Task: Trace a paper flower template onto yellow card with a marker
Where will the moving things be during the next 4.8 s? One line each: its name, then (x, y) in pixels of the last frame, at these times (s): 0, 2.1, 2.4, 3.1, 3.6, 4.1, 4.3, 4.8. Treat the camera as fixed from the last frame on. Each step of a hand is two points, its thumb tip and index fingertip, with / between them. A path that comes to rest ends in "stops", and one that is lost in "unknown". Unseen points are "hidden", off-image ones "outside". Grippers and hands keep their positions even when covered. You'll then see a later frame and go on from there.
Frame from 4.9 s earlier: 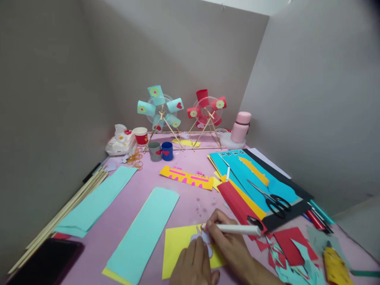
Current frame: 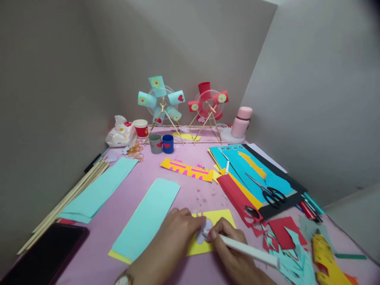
white marker with pink tip: (242, 248) (224, 224) (222, 223) (217, 226) (214, 224) (231, 219) (253, 232) (228, 252)
lilac paper flower template: (204, 229) hidden hidden (196, 230) (195, 229) (202, 228) stops
right hand: (212, 229)/(214, 243) (197, 219)/(202, 230) (195, 219)/(202, 230) (192, 224)/(199, 234) (190, 226)/(198, 236) (201, 214)/(208, 227) (220, 216)/(223, 229) (199, 237)/(203, 249)

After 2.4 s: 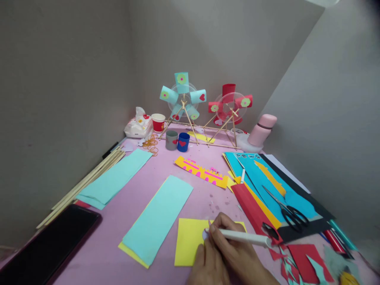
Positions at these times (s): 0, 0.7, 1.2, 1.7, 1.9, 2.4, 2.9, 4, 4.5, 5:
white marker with pink tip: (240, 236) (235, 238) (231, 235) (253, 234) (279, 255) (248, 271) (243, 267) (248, 268) (251, 268) (254, 265)
lilac paper flower template: hidden (206, 236) (205, 235) (213, 235) (216, 236) (217, 238) (213, 236) (216, 238) (217, 240) (217, 241)
right hand: (209, 225)/(215, 239) (206, 229)/(212, 242) (204, 232)/(211, 244) (219, 222)/(225, 237) (240, 228)/(241, 243) (216, 246)/(218, 260) (212, 243)/(215, 257) (216, 245)/(221, 261) (218, 246)/(221, 260) (223, 243)/(223, 258)

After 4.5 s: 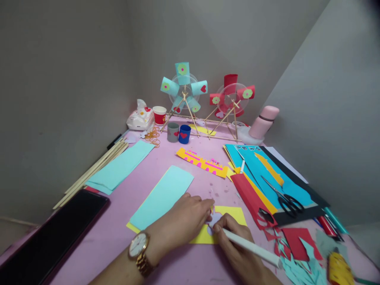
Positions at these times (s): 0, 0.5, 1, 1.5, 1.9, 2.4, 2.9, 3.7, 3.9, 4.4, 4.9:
white marker with pink tip: (245, 244) (248, 242) (246, 241) (246, 240) (246, 243) (247, 245) (248, 247) (253, 247) (257, 246) (265, 243) (255, 251)
left hand: (208, 214)/(211, 222) (209, 215)/(211, 222) (208, 215)/(211, 222) (210, 214)/(210, 224) (209, 215)/(210, 223) (209, 215)/(210, 224) (209, 215)/(211, 225) (209, 214)/(211, 223) (209, 217)/(213, 222) (209, 218)/(216, 219) (209, 225)/(218, 218)
right hand: (216, 226)/(218, 238) (220, 224)/(220, 236) (219, 223)/(220, 235) (219, 224)/(220, 236) (217, 226)/(219, 239) (216, 228)/(219, 241) (217, 232)/(221, 246) (221, 231)/(226, 247) (225, 228)/(229, 244) (232, 223)/(233, 236) (222, 234)/(226, 248)

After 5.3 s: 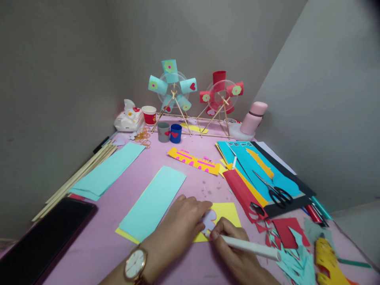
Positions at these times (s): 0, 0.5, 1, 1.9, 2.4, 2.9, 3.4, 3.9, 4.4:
white marker with pink tip: (243, 245) (247, 242) (248, 240) (252, 237) (248, 239) (250, 234) (255, 231) (253, 231) (250, 231)
left hand: (202, 224)/(211, 218) (201, 224)/(209, 219) (200, 223)/(210, 217) (200, 224)/(210, 218) (201, 224)/(210, 219) (200, 223)/(210, 218) (202, 225)/(210, 217) (205, 228)/(206, 235) (205, 228)/(207, 234)
right hand: (213, 230)/(217, 244) (216, 229)/(220, 242) (217, 226)/(220, 240) (219, 223)/(223, 237) (219, 226)/(221, 240) (223, 225)/(227, 237) (227, 222)/(231, 234) stops

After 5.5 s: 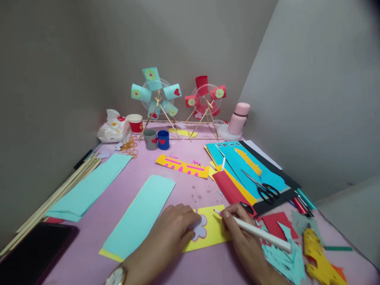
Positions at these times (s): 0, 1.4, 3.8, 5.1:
white marker with pink tip: (252, 230) (249, 219) (215, 226) (215, 226)
lilac paper flower template: (199, 227) (154, 195) stops
left hand: (192, 231)/(200, 231) (159, 205)/(156, 193) (183, 230)/(182, 228) (182, 230)/(182, 229)
right hand: (224, 211)/(225, 222) (233, 200)/(226, 198) (205, 214)/(203, 218) (203, 211)/(200, 215)

